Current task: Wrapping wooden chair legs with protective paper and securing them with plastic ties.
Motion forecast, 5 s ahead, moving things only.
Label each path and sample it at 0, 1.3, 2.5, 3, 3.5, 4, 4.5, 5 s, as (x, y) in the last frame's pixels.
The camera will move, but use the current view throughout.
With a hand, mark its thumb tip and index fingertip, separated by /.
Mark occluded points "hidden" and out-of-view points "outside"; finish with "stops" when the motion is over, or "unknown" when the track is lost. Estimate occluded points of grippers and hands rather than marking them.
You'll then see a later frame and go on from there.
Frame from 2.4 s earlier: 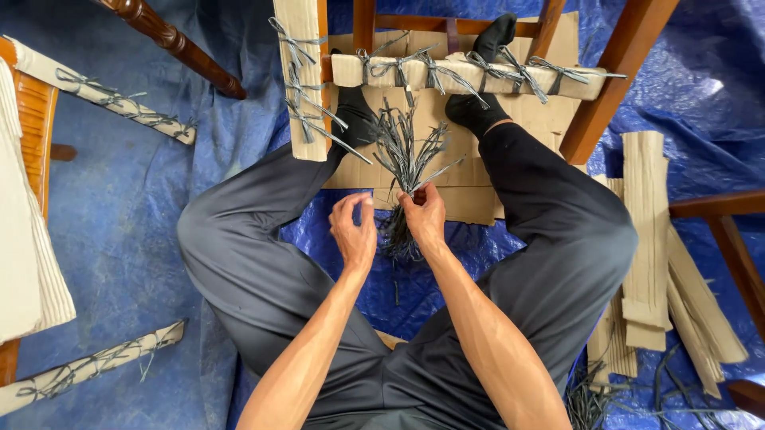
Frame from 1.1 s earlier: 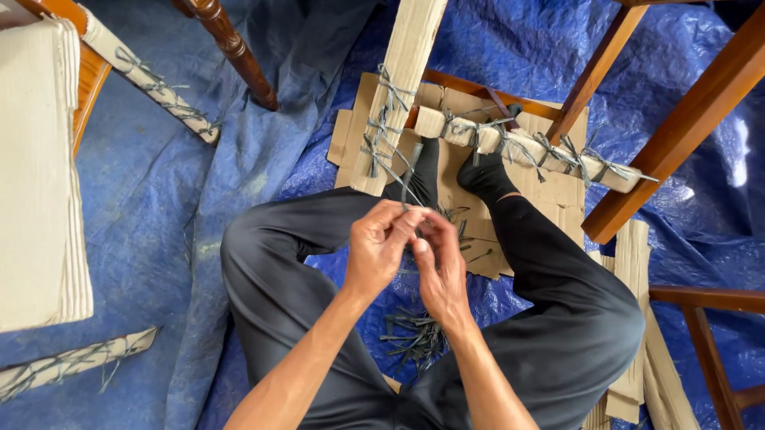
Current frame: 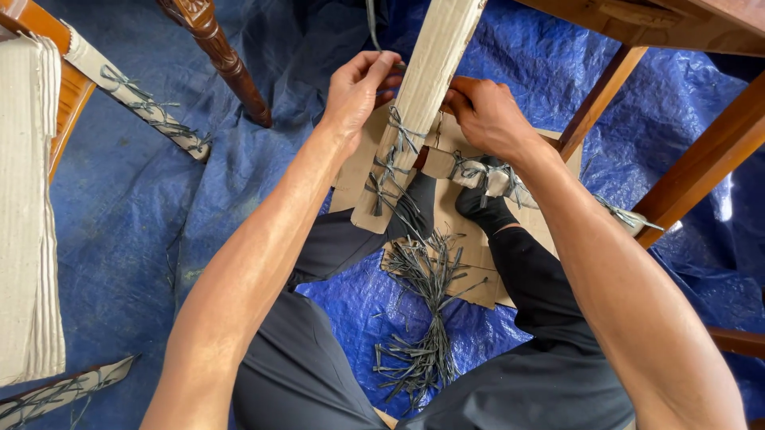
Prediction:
grey plastic tie: (385, 54) (442, 82) (420, 95) (426, 88) (415, 83) (412, 82) (415, 94) (417, 87)
left hand: (393, 57)/(404, 65) (440, 88)/(433, 80) (424, 74)/(429, 104) (400, 61)/(403, 73) (393, 88)/(388, 98) (413, 81)/(404, 83) (405, 108)/(397, 108) (420, 97)/(417, 68)
right hand: (447, 91)/(444, 99) (423, 96)/(423, 91) (429, 100)/(432, 93) (446, 111)/(454, 111) (432, 70)/(440, 78) (413, 87)/(418, 85) (416, 83)/(428, 84) (421, 95)/(427, 89)

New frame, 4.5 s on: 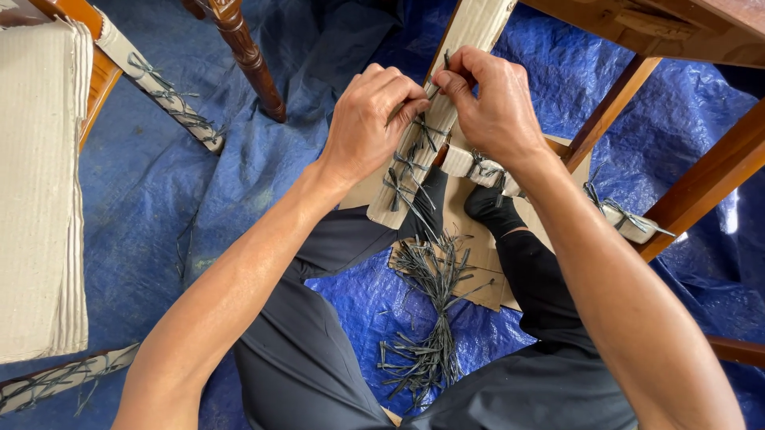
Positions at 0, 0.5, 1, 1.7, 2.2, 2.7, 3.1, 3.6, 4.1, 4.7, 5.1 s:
bundle of grey plastic ties: (439, 312) (439, 312) (439, 312) (439, 312) (439, 312) (439, 312) (433, 306) (417, 305) (416, 309) (417, 307) (423, 318)
grey plastic tie: (435, 86) (437, 79) (443, 82) (448, 84) (446, 89) (461, 84) stops
grey plastic tie: hidden hidden hidden hidden hidden hidden hidden hidden hidden (385, 242) (357, 223)
left hand: (424, 99)/(417, 98) (439, 90)/(439, 60) (439, 78)/(422, 58) (445, 72)/(446, 66) (435, 75)/(430, 72) (356, 155)/(355, 154) (396, 274)/(398, 265) (391, 257)/(389, 254) (397, 250)/(387, 257) (390, 246)/(390, 242) (358, 223)/(359, 220)
right hand: (436, 75)/(448, 77) (441, 88)/(447, 82) (442, 82)/(454, 74) (450, 82)/(465, 79) (446, 105)/(462, 106) (480, 247)/(483, 246) (427, 302)/(457, 295) (410, 308)/(420, 305) (407, 316)/(418, 311) (408, 310)/(420, 306) (415, 320)/(426, 308)

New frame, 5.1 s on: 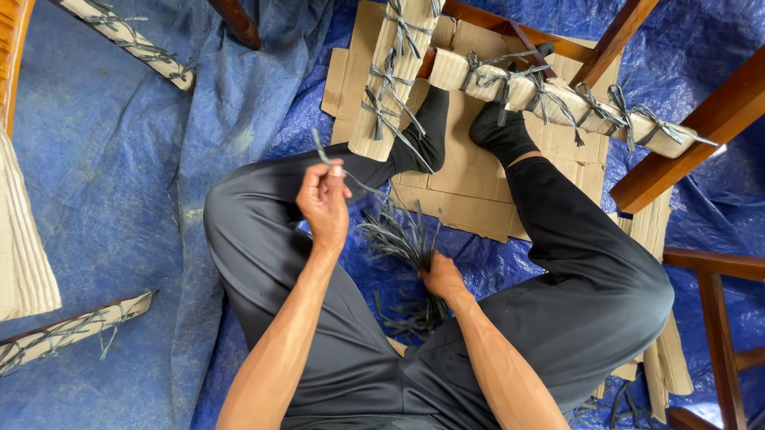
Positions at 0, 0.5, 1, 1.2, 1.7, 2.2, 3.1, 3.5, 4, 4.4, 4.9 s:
bundle of grey plastic ties: (422, 268) (429, 284) stops
grey plastic tie: (339, 171) (386, 212) outside outside outside outside outside outside outside outside outside
left hand: (340, 171)/(342, 168) (383, 209)/(389, 206) outside outside outside outside outside outside outside outside outside
right hand: (416, 269)/(428, 257) (399, 244)/(394, 239) outside outside outside outside outside outside outside outside outside

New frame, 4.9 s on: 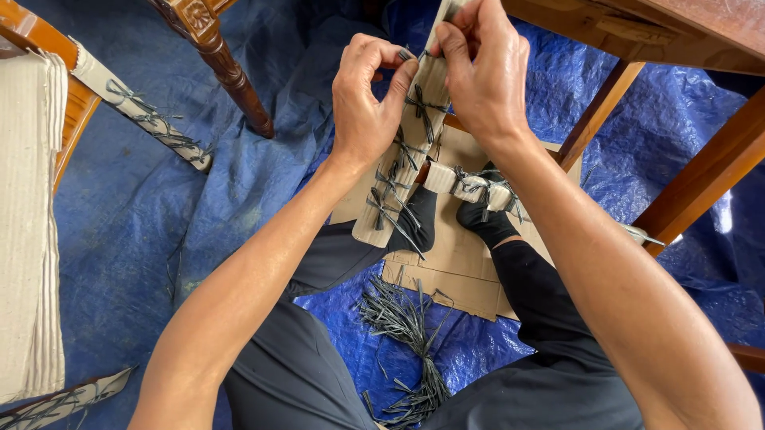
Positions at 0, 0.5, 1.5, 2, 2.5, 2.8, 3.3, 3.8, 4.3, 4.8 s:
grey plastic tie: (426, 50) (426, 29) (435, 55) (441, 52) (441, 58) (451, 60) (455, 59) (452, 59) (452, 58) (446, 69)
left hand: (414, 62)/(402, 63) (422, 43)/(415, 33) (427, 63)/(432, 51) (433, 56)/(428, 50) (435, 36)/(448, 32) (442, 43)/(453, 38) (446, 56)/(441, 43) (445, 46)/(454, 43) (438, 59)/(440, 46) (437, 57)/(433, 53)
right hand: (444, 22)/(455, 29) (425, 45)/(433, 40) (436, 54)/(441, 56) (447, 59)/(448, 43) (450, 73)/(456, 59) (453, 67)/(463, 61) (452, 58)/(462, 50) (449, 59)/(463, 54) (450, 59)/(468, 62) (448, 88)/(462, 87)

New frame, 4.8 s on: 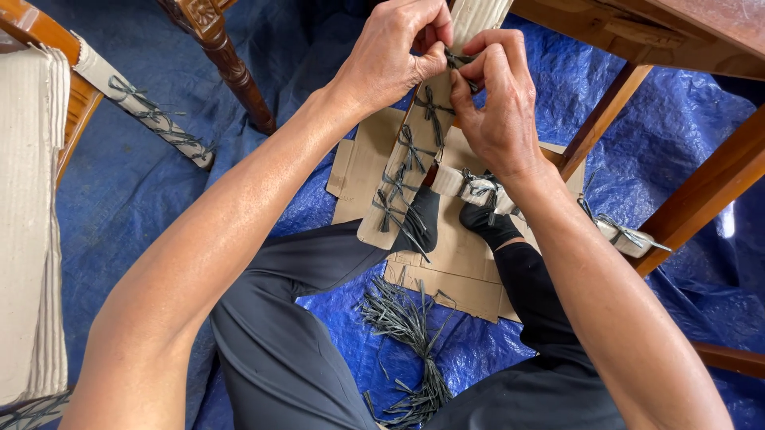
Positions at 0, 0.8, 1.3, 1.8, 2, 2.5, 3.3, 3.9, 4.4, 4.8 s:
bundle of grey plastic ties: (422, 350) (422, 350) (420, 325) (418, 326) (420, 328) (418, 326) (415, 322) (410, 315) stops
left hand: (447, 47)/(443, 42) (389, 276)/(389, 272) (377, 264)/(378, 262) (400, 268)/(389, 274) (407, 273)/(391, 279) (402, 269)/(397, 270) (404, 270)/(406, 268) (411, 275)/(408, 277) (404, 274)/(405, 274) (401, 275)/(402, 275)
right hand: (457, 79)/(472, 78) (437, 292)/(453, 314) (402, 332)/(412, 323) (403, 325)/(418, 313) (403, 326)/(415, 314) (402, 323)/(414, 312) (404, 317)/(416, 309) (608, 308)/(612, 317) (617, 252)/(612, 254) (615, 299)/(613, 296)

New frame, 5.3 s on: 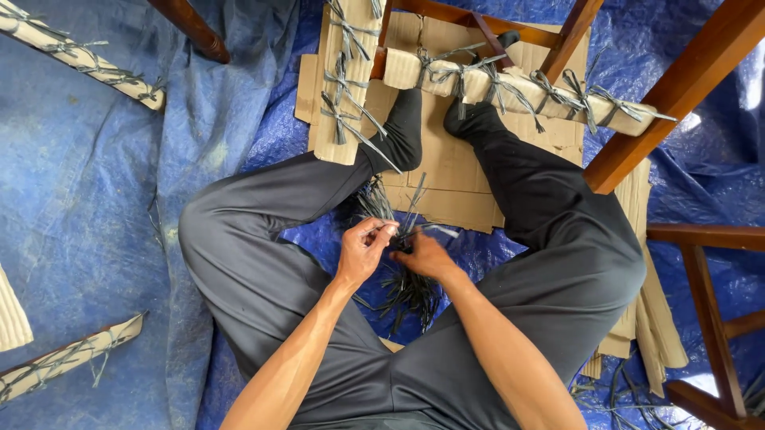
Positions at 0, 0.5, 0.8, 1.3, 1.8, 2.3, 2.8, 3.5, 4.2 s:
bundle of grey plastic ties: (402, 251) (395, 248) (397, 248) (399, 249) (399, 246) (401, 248) (402, 245) (409, 245) (404, 216)
grey plastic tie: hidden (364, 210) (359, 209) (357, 212) (359, 211) (361, 209) (359, 207) (334, 204) (371, 226)
left hand: (393, 228)/(398, 226) (370, 211)/(374, 209) (366, 210)/(370, 206) (362, 211)/(366, 209) (364, 214)/(370, 212) (365, 212)/(371, 211) (364, 213)/(370, 211) (340, 209)/(347, 205) (372, 231)/(378, 227)
right hand: (394, 254)/(412, 235) (383, 246)/(393, 244) (389, 243)/(397, 246) (391, 245)/(395, 244) (392, 246)/(396, 247) (393, 244)/(398, 246) (397, 243)/(401, 244) (406, 250)/(413, 243) (401, 243)/(391, 226)

